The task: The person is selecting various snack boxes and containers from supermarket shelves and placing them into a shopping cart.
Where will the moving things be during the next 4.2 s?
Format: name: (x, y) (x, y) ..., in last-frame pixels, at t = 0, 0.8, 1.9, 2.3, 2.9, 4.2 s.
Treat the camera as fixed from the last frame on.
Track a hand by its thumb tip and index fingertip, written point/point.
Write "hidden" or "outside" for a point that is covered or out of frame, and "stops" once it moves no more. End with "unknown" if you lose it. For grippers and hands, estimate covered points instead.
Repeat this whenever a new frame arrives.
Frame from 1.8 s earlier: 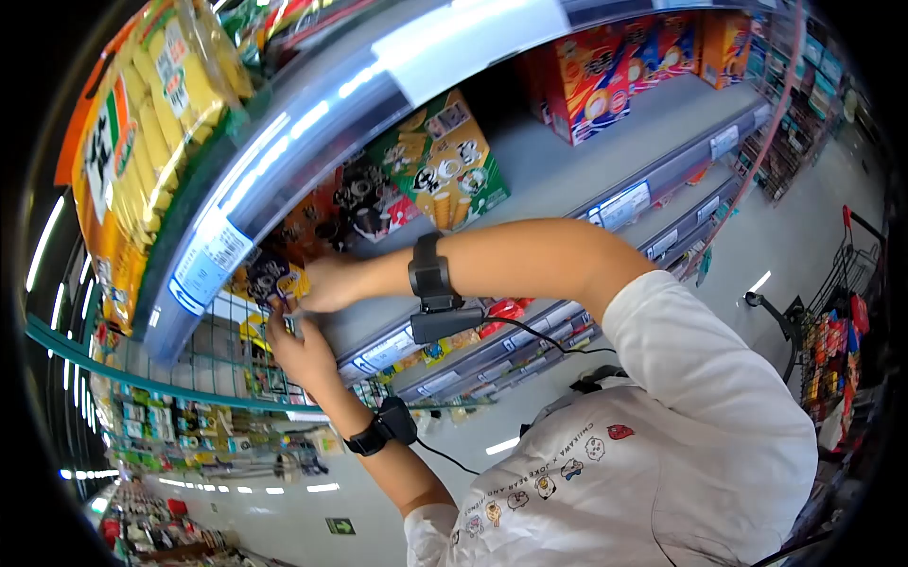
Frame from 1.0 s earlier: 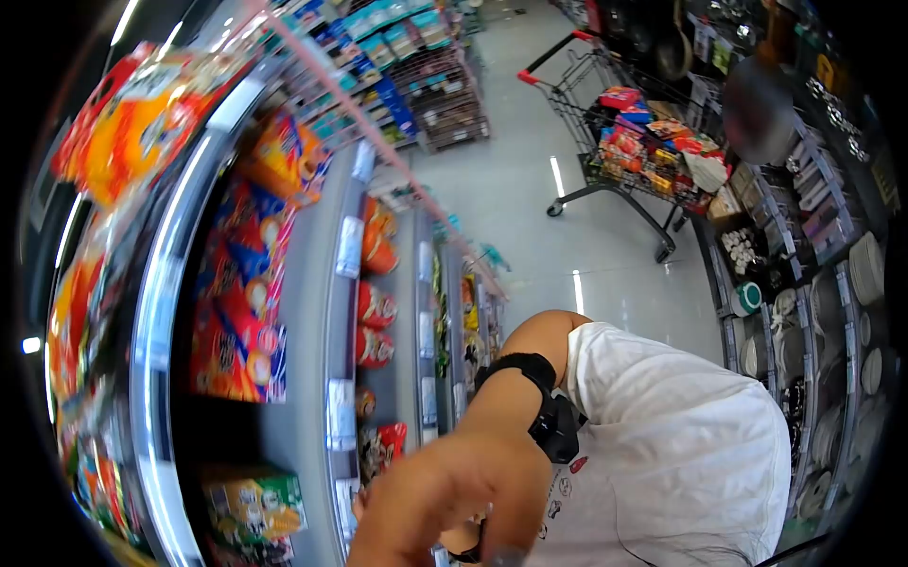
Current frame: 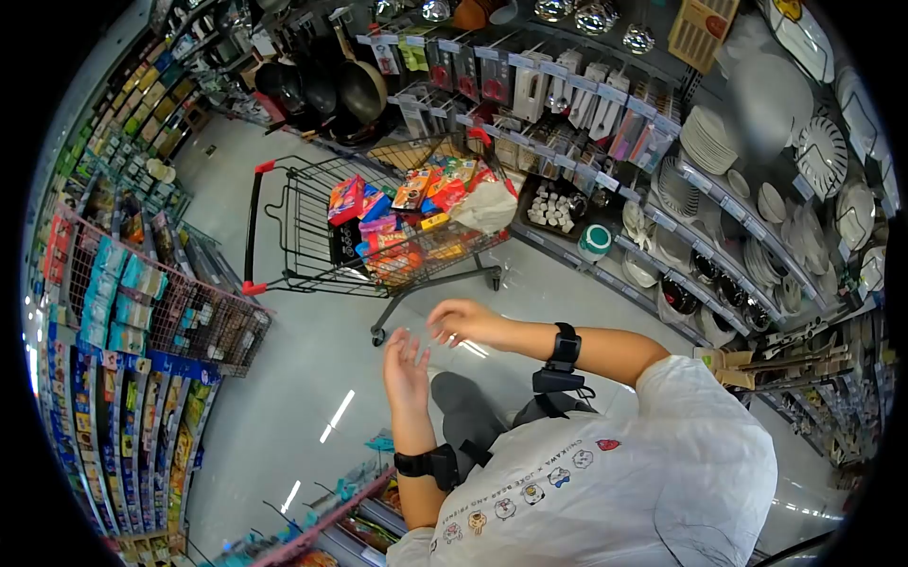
clear snack jar with red lid: (393, 255) (393, 255) (395, 258) (400, 267) (379, 188) (550, 502)
left hand: (396, 340)/(400, 329) (337, 248)/(354, 250) (360, 230)/(368, 236) (385, 243)/(381, 253) (363, 163)/(349, 162) (577, 555)/(542, 550)
right hand: (440, 327)/(429, 326) (387, 238)/(386, 243) (395, 223)/(398, 232) (390, 223)/(390, 233) (389, 164)/(390, 164) (554, 493)/(548, 515)

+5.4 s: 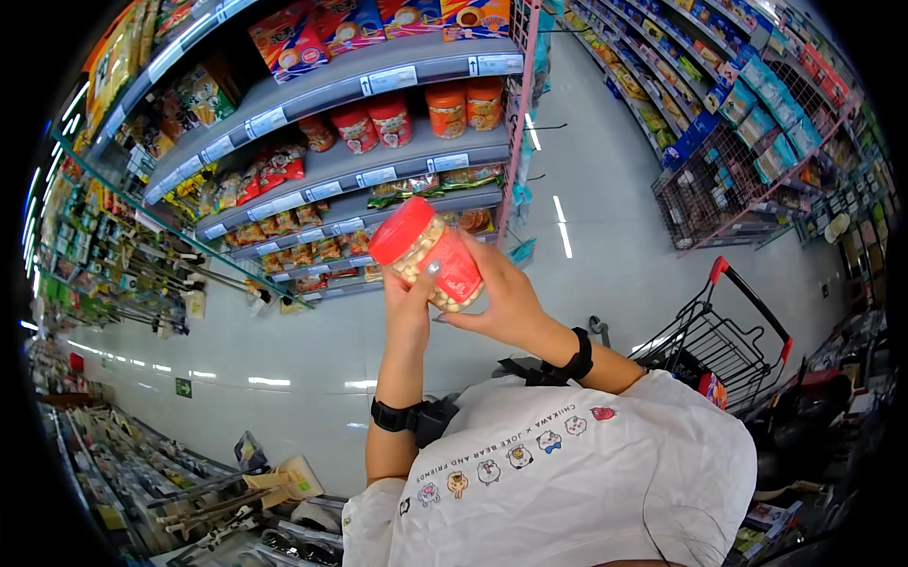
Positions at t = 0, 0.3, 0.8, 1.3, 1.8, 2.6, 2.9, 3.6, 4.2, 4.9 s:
clear snack jar with red lid: (428, 257) (397, 258) (424, 244) (377, 258) (316, 285) (336, 135) (343, 133) (345, 133) stops
left hand: (426, 266)/(406, 239) (370, 269)/(388, 232) (409, 258)/(404, 227) (395, 285)/(366, 239) (334, 313)/(318, 271) (348, 156)/(340, 137) (353, 146)/(345, 131) (343, 158)/(331, 142) (393, 287)/(405, 290) (598, 467)/(597, 461)
right hand: (450, 313)/(464, 234) (455, 292)/(445, 238) (447, 288)/(457, 236) (386, 310)/(397, 242) (325, 318)/(342, 267) (343, 156)/(352, 128) (351, 151)/(363, 133) (351, 165)/(373, 126) (437, 306)/(464, 310) (606, 499)/(609, 493)

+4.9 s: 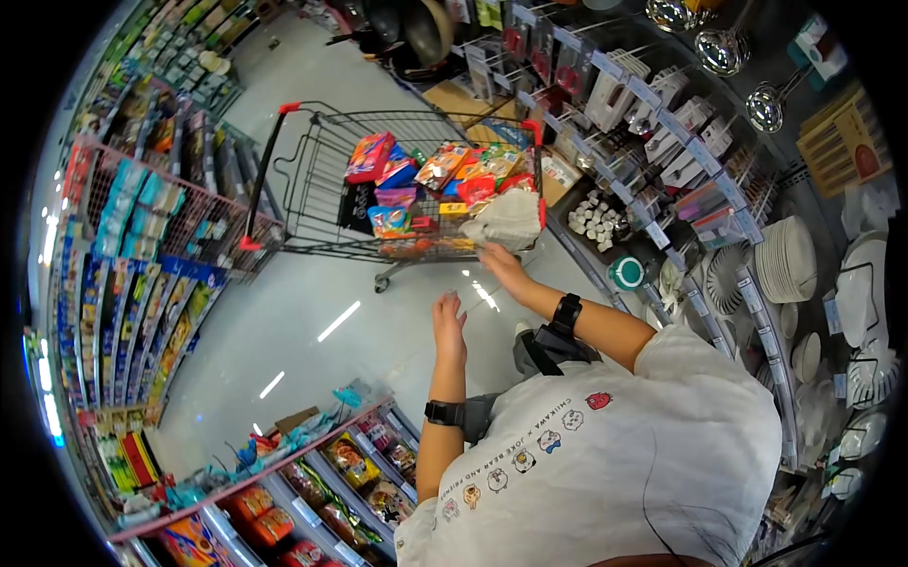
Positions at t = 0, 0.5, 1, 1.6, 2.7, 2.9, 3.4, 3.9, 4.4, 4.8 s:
orange NBA wafer roll box: (443, 164) (443, 164) (443, 164) (443, 165) (420, 153) (373, 195) (254, 484) outside outside outside
left hand: (447, 297)/(449, 292) (432, 200)/(434, 198) (414, 184)/(415, 186) (428, 184)/(430, 182) (408, 182)/(375, 158) (374, 239)/(322, 223) (352, 528)/(317, 538) outside outside outside
right hand: (481, 254)/(479, 245) (467, 186)/(463, 193) (441, 168)/(443, 179) (430, 165)/(445, 175) (436, 167)/(445, 124) (404, 209)/(391, 151) (339, 505)/(303, 492) outside outside outside

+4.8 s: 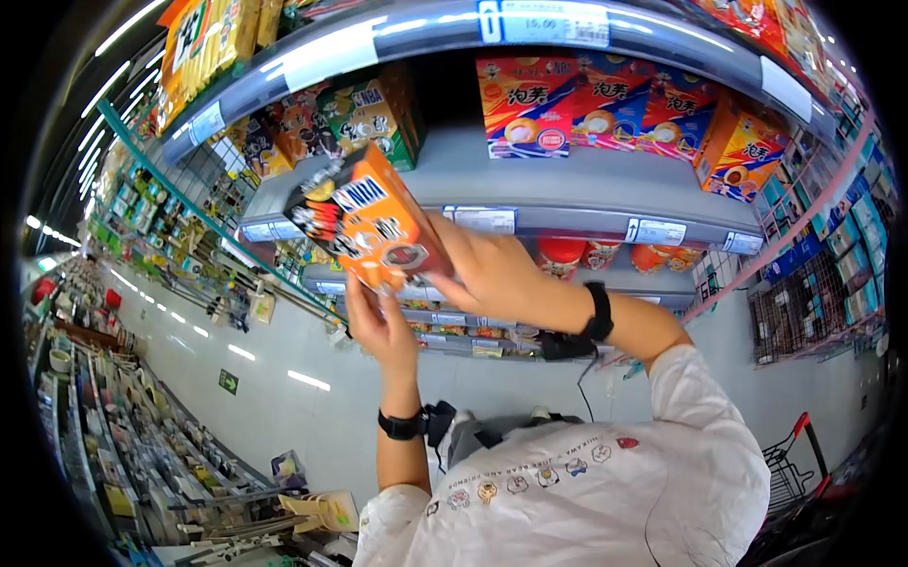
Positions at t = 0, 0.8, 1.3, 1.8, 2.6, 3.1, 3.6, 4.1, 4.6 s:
orange NBA wafer roll box: (369, 223) (252, 153) (266, 143) (280, 130) (285, 129) stops
left hand: (384, 288)/(354, 265) (282, 183)/(262, 173) (289, 171)/(264, 161) (293, 166)/(265, 156) (300, 179)/(286, 162) stops
right hand: (437, 280)/(437, 217) (292, 179)/(297, 159) (288, 173)/(302, 144) (294, 177)/(316, 149) (297, 180)/(322, 149) (296, 181)/(324, 154) (297, 185)/(321, 168) (299, 180)/(325, 155) (299, 174)/(319, 157)

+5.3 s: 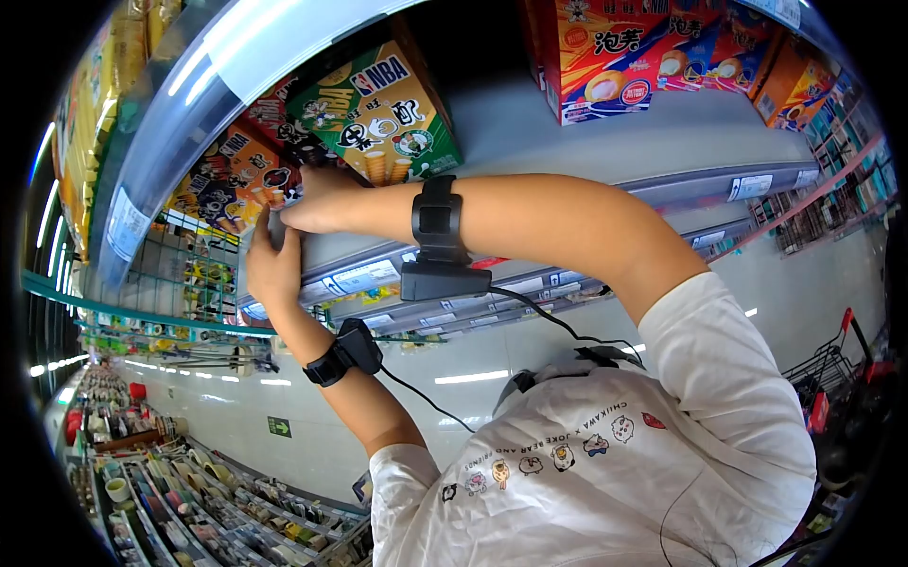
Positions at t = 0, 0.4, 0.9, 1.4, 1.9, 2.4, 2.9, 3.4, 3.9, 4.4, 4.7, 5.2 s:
pink-red NBA cream puff box: hidden hidden hidden (819, 413) (819, 413) (819, 413) (819, 413) (819, 413) (819, 413) (834, 422) (830, 432) (830, 432)
left hand: (293, 222)/(266, 205) (264, 232)/(244, 220) (516, 340)/(436, 237) (789, 369)/(800, 347) (800, 386)/(789, 384) (823, 370)/(814, 371) (835, 400)/(828, 402) (822, 413)/(809, 412) (812, 426)/(810, 423) (821, 431)/(822, 421) (826, 433)/(827, 419) (823, 418)/(820, 403)
right hand: (289, 221)/(307, 187) (270, 223)/(273, 207) (702, 285)/(595, 231) (782, 398)/(773, 371) (789, 436)/(785, 423) (811, 398)/(805, 391) (815, 434)/(812, 429) (811, 442)/(805, 445) (810, 433)/(804, 440) (826, 444)/(823, 442) (815, 446)/(813, 444) (799, 442)/(796, 438)

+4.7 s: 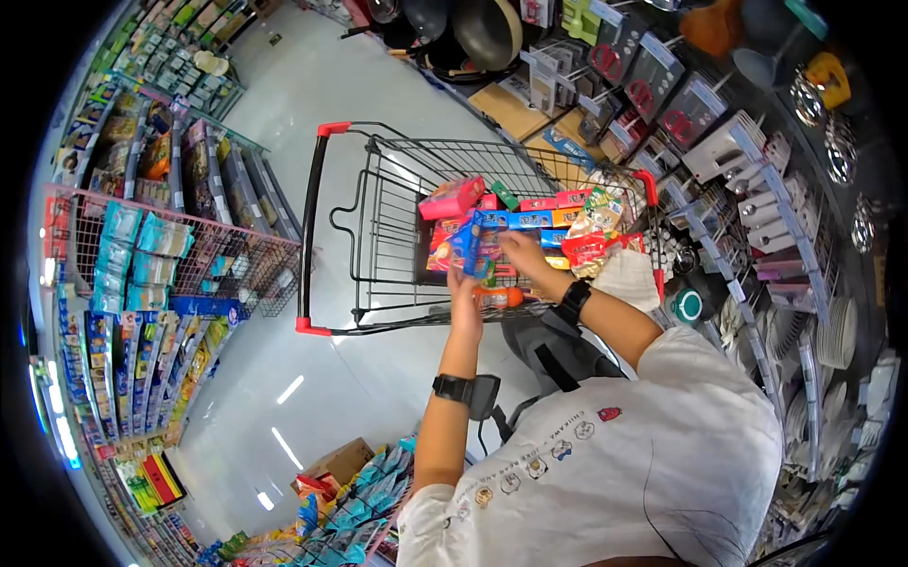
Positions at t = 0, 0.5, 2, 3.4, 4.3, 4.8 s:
blue NBA cream puff box: (470, 244) (461, 242) (447, 289) outside outside outside
left hand: (474, 279)/(451, 259) (456, 290)/(437, 286) (425, 336)/(409, 320) outside outside outside
right hand: (500, 242)/(499, 236) (506, 265)/(502, 270) (471, 275)/(465, 297) outside outside outside

